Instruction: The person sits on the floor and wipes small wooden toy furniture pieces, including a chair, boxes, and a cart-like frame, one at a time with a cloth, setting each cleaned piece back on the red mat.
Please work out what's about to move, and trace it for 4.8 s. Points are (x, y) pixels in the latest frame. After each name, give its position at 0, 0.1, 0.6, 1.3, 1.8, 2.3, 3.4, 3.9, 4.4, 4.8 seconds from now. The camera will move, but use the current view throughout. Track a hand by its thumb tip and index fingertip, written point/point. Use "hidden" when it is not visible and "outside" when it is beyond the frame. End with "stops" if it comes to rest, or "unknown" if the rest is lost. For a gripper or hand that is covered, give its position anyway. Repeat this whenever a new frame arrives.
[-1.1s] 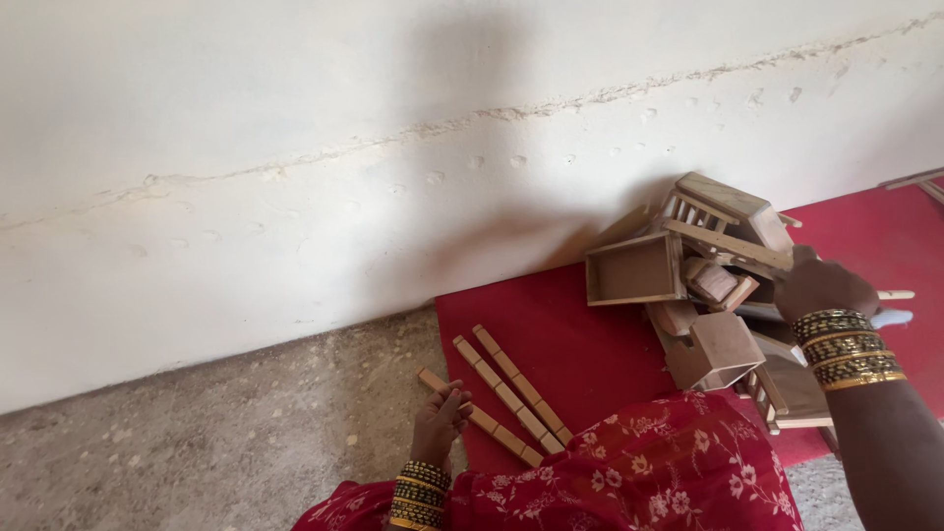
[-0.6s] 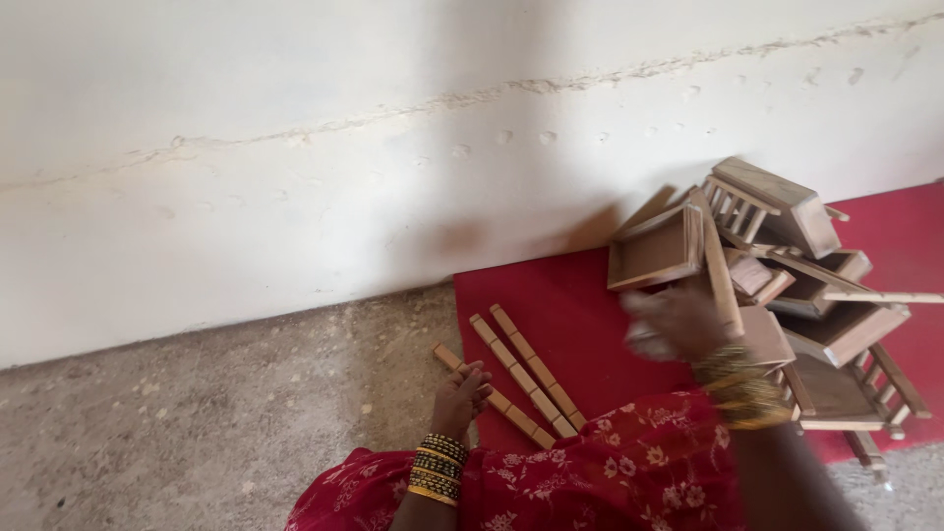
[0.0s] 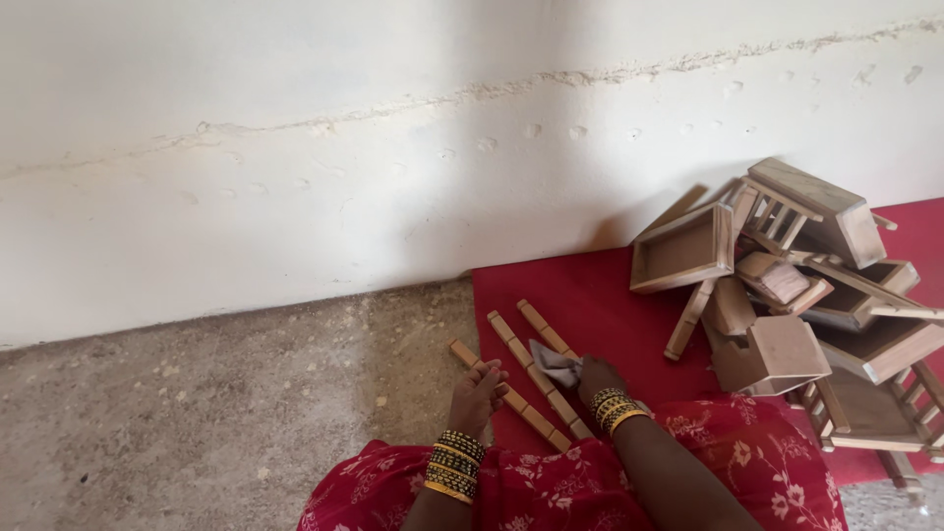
small grey cloth: (553, 363) (552, 364) (548, 396) (511, 384) (540, 394) (528, 396) (864, 317) (576, 347) (557, 374) (542, 379)
notched wooden stick: (561, 348) (561, 350) (502, 379) (522, 388) (520, 391) (515, 393) (790, 243) (808, 257) stops
left hand: (498, 358)/(505, 352) (498, 359)/(504, 352) (454, 332)/(450, 322) (492, 353)/(470, 326) (480, 346)/(483, 341) (474, 354)/(479, 350) (463, 348)/(470, 343) (483, 351)/(487, 350) (470, 340)/(477, 339) (457, 337)/(467, 320)
right hand: (565, 377)/(573, 357) (572, 377)/(577, 357) (543, 371)/(533, 352) (474, 388)/(484, 339) (503, 381)/(503, 356) (488, 388)/(490, 379) (775, 260)/(792, 248) (575, 371)/(570, 345) (542, 389)/(541, 378) (514, 384)/(507, 349)

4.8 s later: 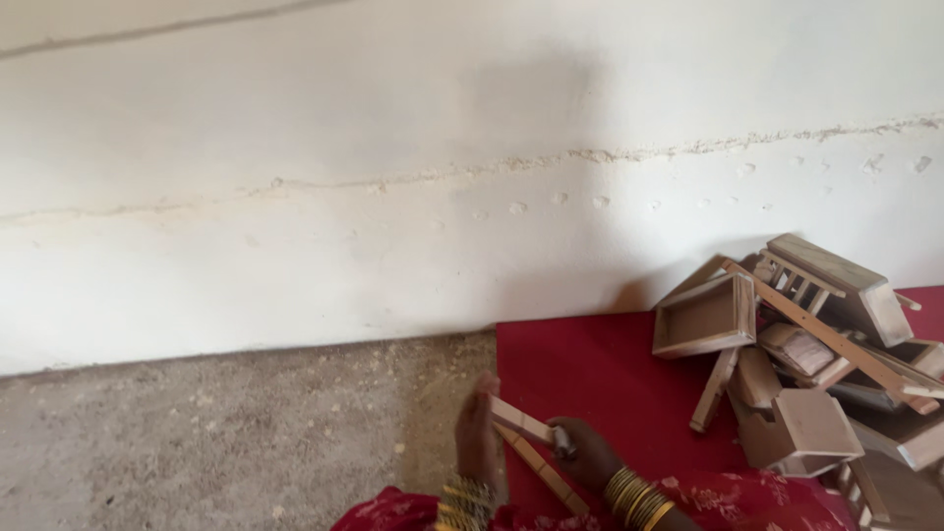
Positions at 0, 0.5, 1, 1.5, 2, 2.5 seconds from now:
small grey cloth: (562, 440) (575, 445) (744, 344) outside (619, 421) (590, 393)
notched wooden stick: (546, 434) (554, 439) (694, 283) (827, 311) (836, 319) (836, 319)
notched wooden stick: (537, 462) (537, 462) (537, 462) (537, 462) (532, 455) (538, 404)
left hand: (480, 389)/(490, 374) (501, 399)/(492, 374) (470, 386)/(465, 375) (495, 395)/(487, 392) (543, 444)/(497, 444) (559, 401)/(542, 379)
right hand: (533, 443)/(528, 406) (543, 450)/(551, 438) (723, 361)/(722, 342) (835, 321)/(840, 309) (600, 410)/(607, 402) (585, 369)/(586, 347)

